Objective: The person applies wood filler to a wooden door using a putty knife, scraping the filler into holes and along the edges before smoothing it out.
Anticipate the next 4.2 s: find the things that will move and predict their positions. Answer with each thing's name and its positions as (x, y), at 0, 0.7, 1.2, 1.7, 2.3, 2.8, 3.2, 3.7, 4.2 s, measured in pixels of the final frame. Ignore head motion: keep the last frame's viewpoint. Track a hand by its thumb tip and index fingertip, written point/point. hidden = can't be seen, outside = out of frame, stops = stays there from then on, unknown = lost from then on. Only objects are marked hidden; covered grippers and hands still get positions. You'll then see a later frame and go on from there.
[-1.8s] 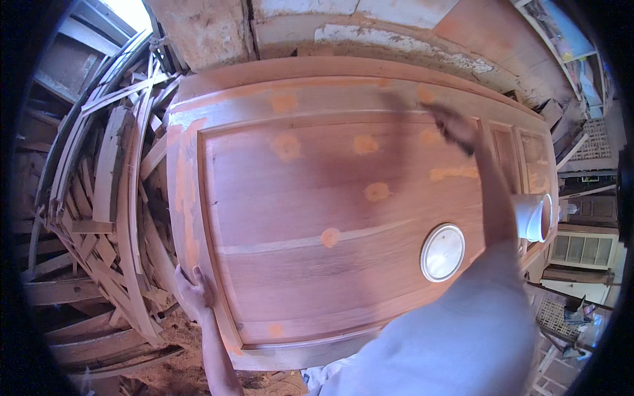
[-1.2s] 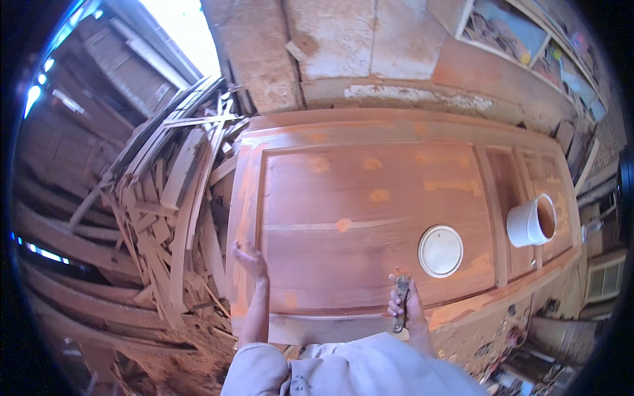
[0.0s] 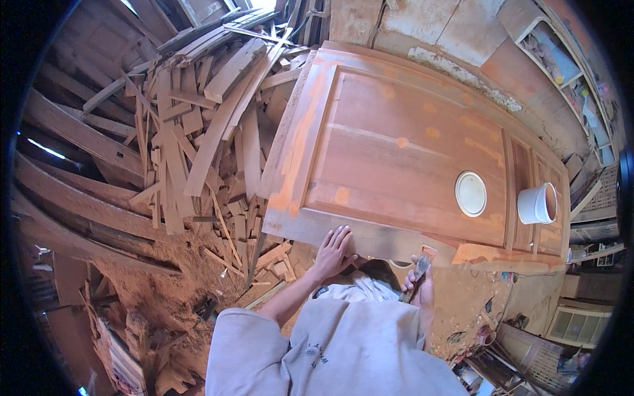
putty knife: (419, 271) (439, 292) (469, 302) (436, 277) (401, 270) (395, 260) (395, 253) (390, 263) (390, 257)
left hand: (355, 256)/(349, 234) (360, 265)/(353, 240) (338, 302)/(332, 306) (344, 281)/(344, 284) (345, 255)/(351, 253) (348, 253)/(353, 254) stops
right hand: (433, 265)/(414, 259) (453, 277)/(436, 276) (482, 294)/(476, 294) (441, 272)/(433, 279) (401, 276)/(405, 261) (398, 275)/(394, 262) (403, 263)/(392, 253) (388, 274)/(385, 260) (397, 265)/(390, 257)

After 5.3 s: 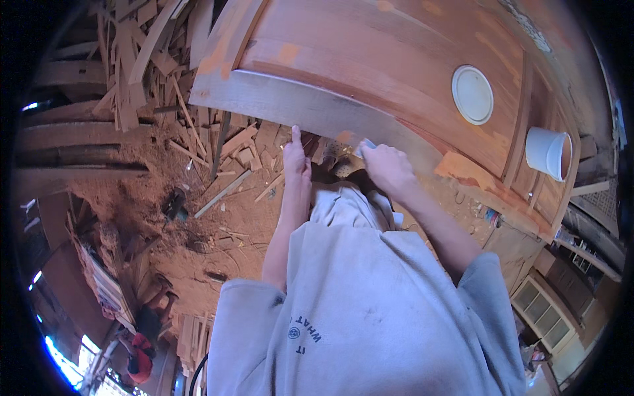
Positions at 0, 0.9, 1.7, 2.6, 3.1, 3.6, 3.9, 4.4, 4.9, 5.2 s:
putty knife: (366, 147) (440, 236) (461, 200) (499, 209) (487, 203) (508, 189) (565, 178) (562, 166) (566, 173) (557, 144)
left hand: (293, 126)/(306, 129) (287, 121)/(299, 119) (398, 196)/(393, 193) (393, 189)/(395, 186) (417, 178)/(416, 176) (478, 177)/(473, 171) (485, 163)/(479, 155) (482, 166)/(473, 159) (475, 149)/(469, 142) (451, 146)/(442, 137)
right hand: (367, 153)/(366, 148) (458, 235)/(448, 234) (464, 199)/(457, 197) (504, 210)/(502, 214) (488, 200)/(490, 204) (512, 191)/(507, 191) (564, 182)/(566, 176) (560, 177)/(564, 168) (562, 186)/(567, 173) (559, 151)/(557, 144)

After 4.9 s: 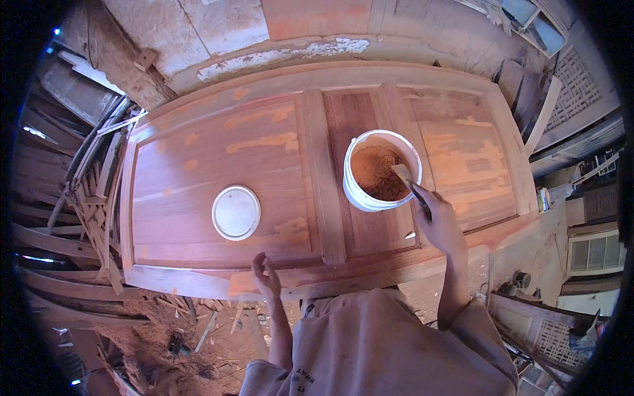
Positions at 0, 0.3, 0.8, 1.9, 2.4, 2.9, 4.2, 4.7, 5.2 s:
putty knife: (413, 188) (385, 160) (390, 167) (393, 170) (405, 175) (411, 197) (401, 193) (409, 169) (434, 172)
left hand: (265, 259)/(262, 253) (236, 270)/(234, 265) (236, 273)/(233, 269) (240, 272)/(238, 270) (239, 271)/(238, 269) (239, 272)/(239, 270) (338, 205)/(336, 198) (347, 163)/(336, 168) (372, 152)/(367, 154)
right hand: (422, 211)/(415, 187) (393, 166)/(387, 159) (396, 175)/(388, 164) (410, 181)/(401, 173) (408, 195)/(413, 185) (417, 199)/(413, 194) (397, 207)/(404, 201) (415, 180)/(411, 179) (439, 178)/(434, 177)

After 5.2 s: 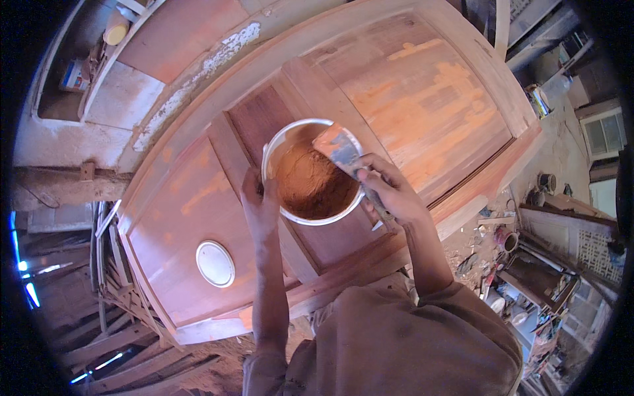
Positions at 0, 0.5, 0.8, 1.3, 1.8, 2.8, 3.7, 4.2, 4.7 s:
putty knife: (353, 166) (475, 153) (487, 159) (377, 154) (232, 112) (231, 92) (220, 93) (224, 89) (228, 93)
white bucket of wood filler: (313, 172) (430, 146) (436, 151) (433, 158) stops
left hand: (273, 177)/(270, 179) (398, 140)/(391, 128) (398, 149)/(388, 141) (200, 236)/(203, 236) (254, 191)/(235, 186) (256, 192)/(240, 186) stops
right hand: (362, 173)/(357, 172) (479, 157)/(472, 157) (492, 165)/(484, 158) (380, 135)/(371, 127) (224, 111)/(224, 101) (226, 95)/(233, 92) (217, 100)/(223, 97) (220, 94)/(223, 90) (225, 95)/(228, 92)

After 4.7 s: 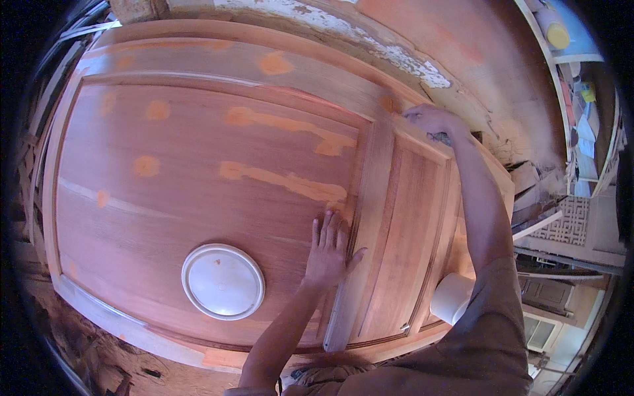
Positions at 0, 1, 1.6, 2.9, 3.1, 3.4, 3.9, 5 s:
putty knife: (408, 117) (415, 135) (425, 133) (447, 131) (433, 115) (438, 125) (422, 109) (413, 116)
right hand: (410, 118)/(403, 112) (413, 131)/(412, 122) (427, 133)/(423, 127) (442, 131)/(439, 128) (428, 116)/(425, 113) (438, 128)/(434, 123) (417, 109)/(413, 106) (413, 120)/(412, 116)

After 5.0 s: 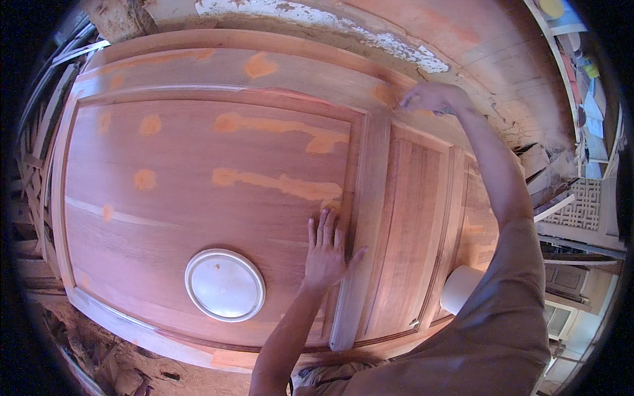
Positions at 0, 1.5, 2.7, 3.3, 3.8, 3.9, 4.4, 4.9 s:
putty knife: (408, 104) (386, 132) (400, 115) (404, 142) (338, 117) (318, 107) (289, 89) (323, 93)
left hand: (365, 248)/(339, 219) (364, 249)/(343, 217) (367, 245)/(341, 216) (367, 246)/(342, 216) (356, 243)/(338, 222) (351, 246)/(339, 226) (350, 258)/(348, 234) (352, 252)/(348, 233)
right hand: (408, 108)/(408, 104) (384, 126)/(384, 117) (395, 115)/(393, 109) (393, 136)/(391, 127) (329, 112)/(333, 102) (309, 99)/(312, 89) (288, 83)/(285, 77) (318, 85)/(319, 76)

